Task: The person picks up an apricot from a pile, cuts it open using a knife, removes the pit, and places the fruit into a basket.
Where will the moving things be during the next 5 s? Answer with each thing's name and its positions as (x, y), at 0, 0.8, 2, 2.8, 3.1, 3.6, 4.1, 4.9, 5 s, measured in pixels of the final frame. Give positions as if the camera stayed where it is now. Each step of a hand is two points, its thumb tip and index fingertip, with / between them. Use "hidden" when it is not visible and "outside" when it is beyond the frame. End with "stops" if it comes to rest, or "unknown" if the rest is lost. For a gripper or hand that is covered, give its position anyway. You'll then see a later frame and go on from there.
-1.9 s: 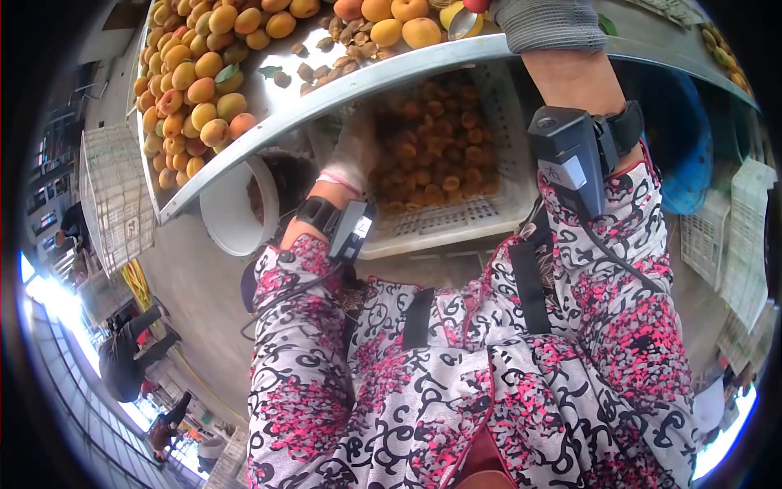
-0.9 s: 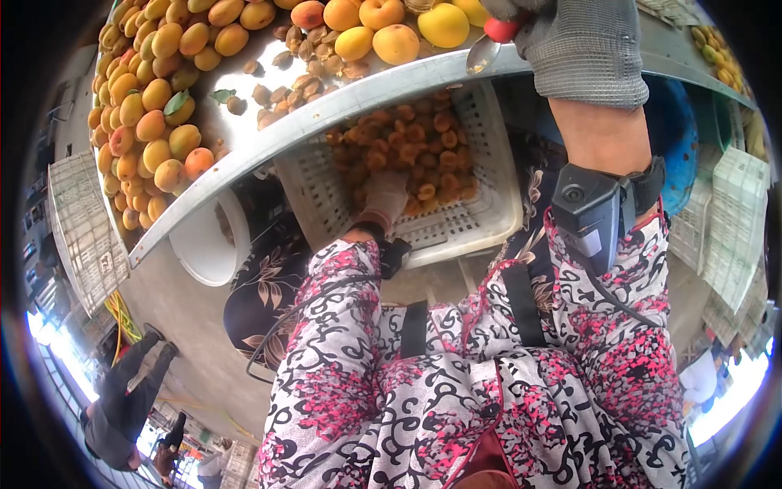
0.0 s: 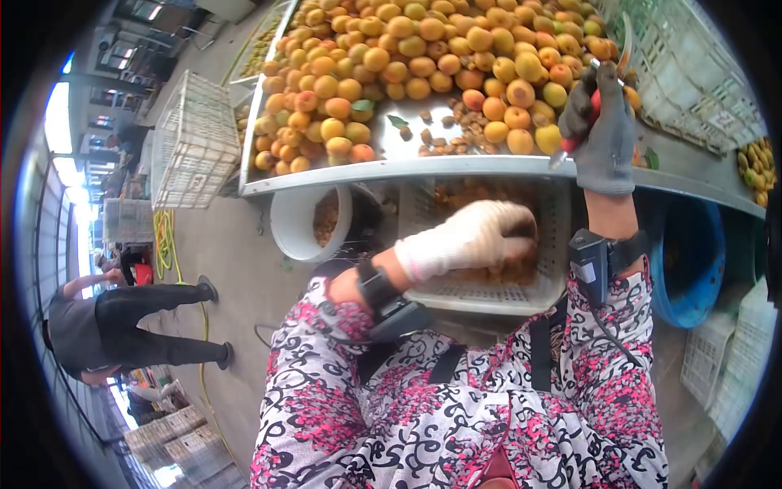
curved knife with red handle and spoon end: (598, 98) (529, 82) (492, 84) (481, 86) (476, 84) (493, 80) (492, 80) (463, 104) (462, 107)
orange apricot with red blush: hidden (332, 93) (448, 89) (444, 92) (443, 88) (440, 75) (430, 68) stops
left hand: (525, 242)/(528, 231) (343, 99)/(325, 82) (434, 64)/(463, 89) (427, 62)/(448, 100) (434, 64)/(449, 91) (444, 67)/(442, 54) (437, 70)/(438, 47) (415, 53)/(436, 53) (413, 55)/(436, 57)
right hand: (603, 68)/(585, 80) (520, 73)/(507, 79) (479, 82)/(466, 92) (466, 87)/(457, 103) (461, 85)/(461, 100) (471, 81)/(471, 97) (470, 84)/(476, 86) (443, 103)/(454, 94) (444, 106)/(453, 96)

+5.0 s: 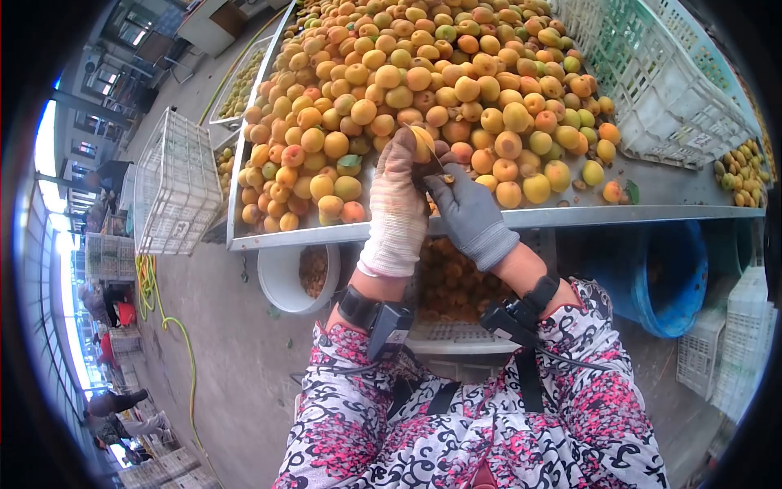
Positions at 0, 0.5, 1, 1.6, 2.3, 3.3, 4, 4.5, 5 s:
curved knife with red handle and spoon end: (445, 178) (453, 174) (449, 181) (450, 188) (460, 190) (513, 141) (481, 152) (486, 158) (499, 146)
orange apricot with red blush: (419, 145) (420, 135) (412, 152) (405, 166) (399, 163) (417, 177) (407, 173) (446, 249) hidden
left hand: (405, 137)/(423, 134) (422, 139)/(437, 132) (393, 136)/(417, 135) (401, 175)/(418, 139) (393, 177)/(410, 140) (426, 178)/(430, 159) (411, 165)/(421, 157) (444, 241)/(458, 213) (392, 158)/(378, 130)
right hand: (431, 180)/(437, 168) (437, 175)/(435, 169) (430, 183)/(432, 171) (436, 196)/(439, 180) (450, 200)/(462, 194) (481, 154)/(488, 140) (453, 171)/(467, 155) (470, 168)/(467, 175) (482, 148)/(479, 161)

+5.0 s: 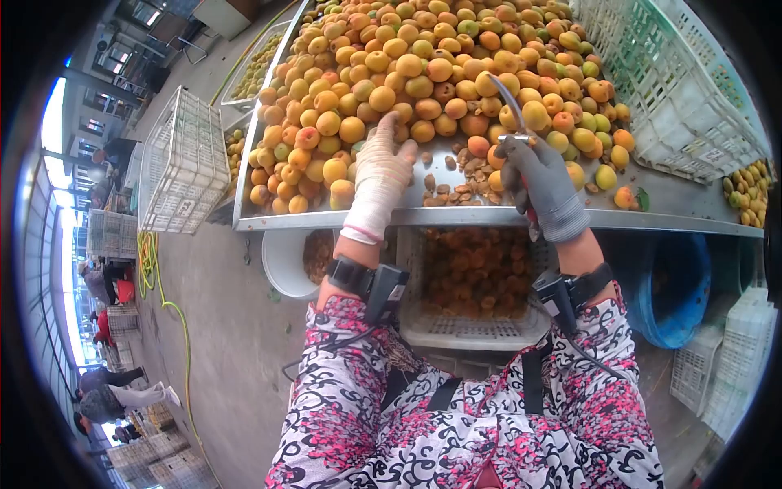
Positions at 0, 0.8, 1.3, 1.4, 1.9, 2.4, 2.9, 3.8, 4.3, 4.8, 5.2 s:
curved knife with red handle and spoon end: (523, 141) (517, 144) (518, 151) (519, 150) (493, 177) (487, 183) (478, 175) (470, 177) (484, 184) (505, 149) (516, 147)
yellow apricot: (400, 132) (446, 119) (475, 148) (471, 149) (441, 131) (438, 136) (448, 128) (438, 145) (423, 148) (452, 171) (423, 156)
left hand: (412, 145)/(399, 116) (448, 130)/(444, 104) (484, 156)/(483, 129) (479, 154)/(480, 129) (448, 149)/(448, 108) (446, 145)/(449, 115) (442, 120)/(462, 125) (434, 140)/(460, 132) (417, 149)/(445, 132) (453, 172)/(467, 158) (439, 150)/(437, 143)
right hand: (507, 141)/(502, 154) (504, 146)/(496, 161) (497, 156)/(493, 143) (499, 155)/(493, 144) (480, 181)/(483, 174) (471, 182)/(471, 178) (462, 177)/(462, 165) (459, 182)/(471, 174) (474, 195)/(487, 187) (477, 163)/(488, 148) (490, 160)/(503, 146)

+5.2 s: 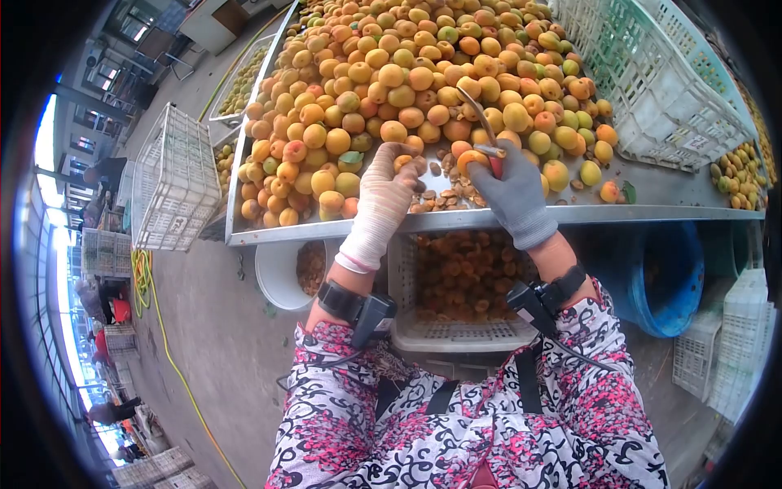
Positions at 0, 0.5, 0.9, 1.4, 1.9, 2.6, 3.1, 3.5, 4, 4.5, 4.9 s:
curved knife with red handle and spoon end: (495, 152) (492, 153) (499, 149) (494, 151) (477, 171) (468, 182) (461, 186) (462, 178) (465, 176) (464, 178) (457, 182)
yellow apricot: (406, 165) (441, 200) hidden hidden hidden hidden hidden hidden hidden hidden hidden
yellow-orange apricot: (393, 132) (393, 132) (393, 134) (412, 137) (442, 153) (419, 139) (424, 145) (425, 136) (428, 137) (431, 136) (431, 142)
left hand: (420, 159)/(418, 153) (451, 207)/(456, 191) (402, 150)/(387, 120) (398, 136)/(420, 119) (441, 166)/(443, 123) (428, 161)/(420, 116) (430, 157)/(429, 124) (421, 134)/(431, 125) (421, 135)/(431, 126) (418, 130)/(443, 134) (417, 127)/(439, 129)
right hand: (470, 166)/(482, 152) (479, 162)/(474, 166) (489, 152)/(480, 161) (480, 154)/(472, 159) (463, 175)/(462, 166) (452, 184)/(453, 182) (445, 187)/(447, 187) (445, 180)/(448, 176) (447, 180)/(451, 178) (448, 179)/(450, 174) (442, 183)/(446, 167)

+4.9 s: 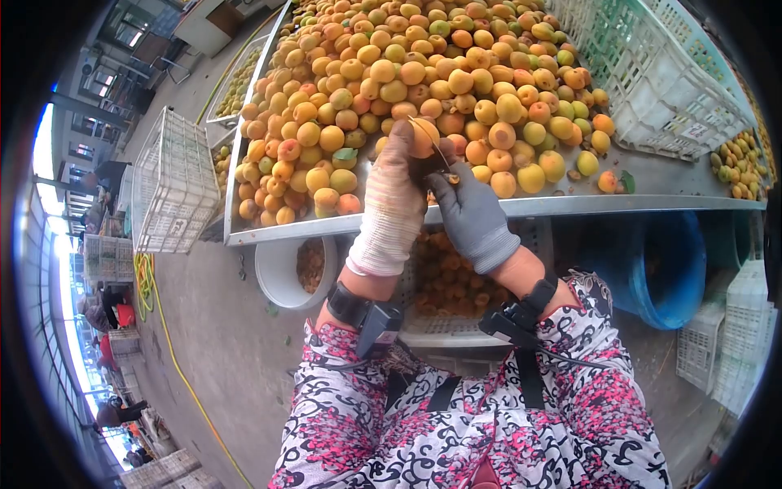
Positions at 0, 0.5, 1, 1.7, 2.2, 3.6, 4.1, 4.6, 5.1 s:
curved knife with red handle and spoon end: (450, 176) (446, 183) (466, 173) (498, 151) (459, 195) (499, 136) (491, 118) (556, 108) (572, 106)
yellow-orange apricot: (420, 137) (417, 146) (372, 135) (456, 152) (403, 155) hidden hidden (481, 197) (479, 178)
left hand: (405, 122)/(429, 123) (404, 128)/(427, 127) (385, 135)/(389, 128) (476, 156)/(458, 136) (381, 135)/(421, 136) (464, 184)/(488, 187) (473, 173)/(484, 170) (481, 160)/(489, 179) (476, 162)/(483, 162)
right hand: (434, 177)/(439, 161) (429, 183)/(429, 187) (447, 174)/(446, 188) (468, 148)/(464, 148) (444, 203)/(437, 198) (462, 160)/(472, 151) (466, 122)/(470, 120) (543, 82)/(533, 110) (533, 97)/(515, 90)

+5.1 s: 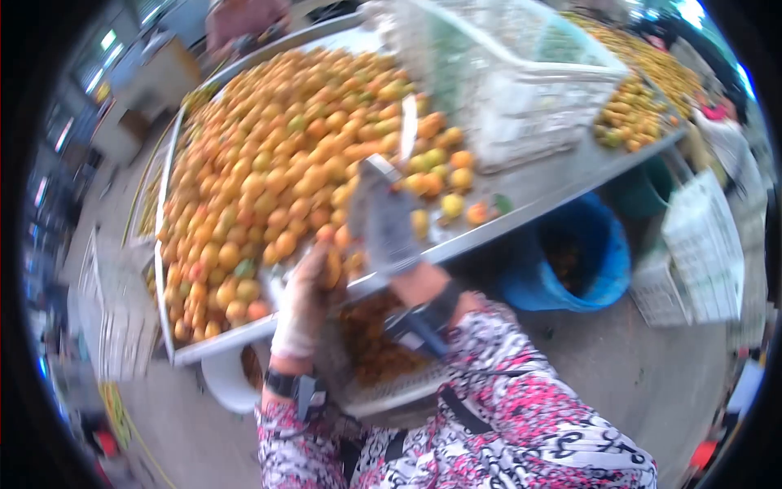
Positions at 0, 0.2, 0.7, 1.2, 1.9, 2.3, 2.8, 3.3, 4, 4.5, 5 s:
curved knife with red handle and spoon end: (393, 171) (325, 222) (316, 247) (328, 229) (335, 222) (327, 240) (333, 229) (323, 271) (312, 276) stops
yellow-orange apricot: (331, 267) (284, 251) (300, 261) hidden hidden hidden hidden hidden hidden hidden hidden
orange apricot: (284, 243) (284, 243) (284, 243) (284, 243) (281, 237) (283, 257) (307, 251) (266, 252) (274, 250) (275, 247) (281, 253)
left hand: (321, 256)/(334, 250) (289, 246)/(291, 233) (305, 260)/(301, 247) (276, 276)/(291, 262) (283, 248)/(268, 237) (273, 270)/(286, 235) (296, 256)/(293, 235) (259, 263)/(262, 230) (256, 253)/(275, 230) (261, 250)/(288, 241) (263, 251)/(287, 239)
right hand: (354, 181)/(340, 179) (306, 221)/(312, 235) (304, 259)/(306, 268) (313, 249)/(316, 243) (323, 229)/(323, 238) (313, 249)/(313, 252) (318, 241)/(319, 239) (311, 279)/(318, 269) (299, 283)/(307, 275) stops

